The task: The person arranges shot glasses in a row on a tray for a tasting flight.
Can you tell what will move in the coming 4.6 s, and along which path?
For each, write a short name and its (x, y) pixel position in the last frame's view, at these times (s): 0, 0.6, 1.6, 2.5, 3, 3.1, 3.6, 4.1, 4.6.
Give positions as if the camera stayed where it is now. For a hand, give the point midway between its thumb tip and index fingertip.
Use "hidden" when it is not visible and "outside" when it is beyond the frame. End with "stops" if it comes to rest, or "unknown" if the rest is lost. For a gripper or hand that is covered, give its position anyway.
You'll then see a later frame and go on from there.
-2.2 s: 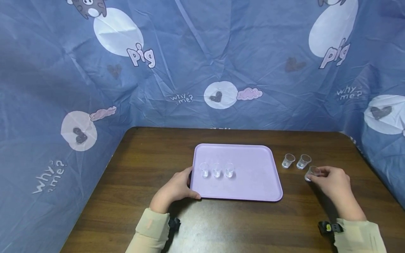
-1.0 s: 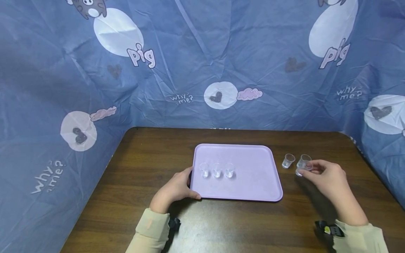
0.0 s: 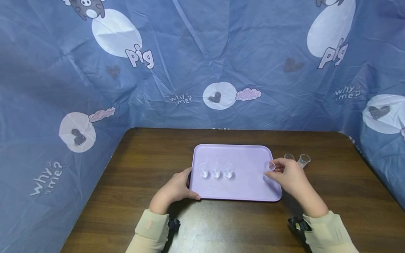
clear shot glass: (269, 169) (253, 171) (243, 172) stops
right hand: (262, 167) (247, 169) (237, 170) (242, 167) (255, 164) (258, 163) (274, 157) (288, 157) (295, 156)

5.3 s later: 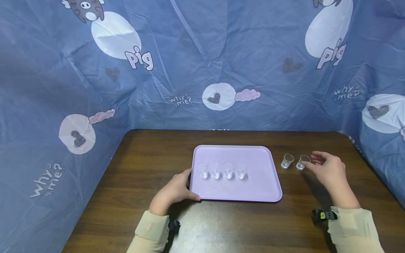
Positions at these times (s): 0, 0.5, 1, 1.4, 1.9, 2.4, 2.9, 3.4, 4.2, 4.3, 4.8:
clear shot glass: (302, 162) (303, 163) (302, 162) (305, 163) (308, 162) (292, 162) (277, 165) (265, 168) (255, 172) stops
right hand: (300, 156) (298, 161) (296, 160) (299, 161) (300, 159) (286, 160) (270, 163) (259, 166) (250, 169) stops

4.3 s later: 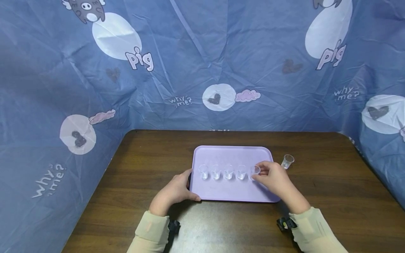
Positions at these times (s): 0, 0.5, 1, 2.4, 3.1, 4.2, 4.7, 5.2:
right hand: (250, 170) (250, 170) (252, 171) (278, 155) (284, 155) (281, 160) (280, 160) (278, 159)

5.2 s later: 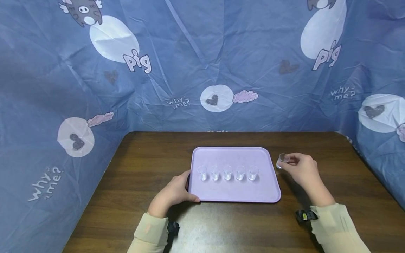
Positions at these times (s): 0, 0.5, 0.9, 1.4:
clear shot glass: (282, 161) (275, 163) (271, 168) (268, 171)
right hand: (276, 159) (269, 162) (265, 165) (262, 169)

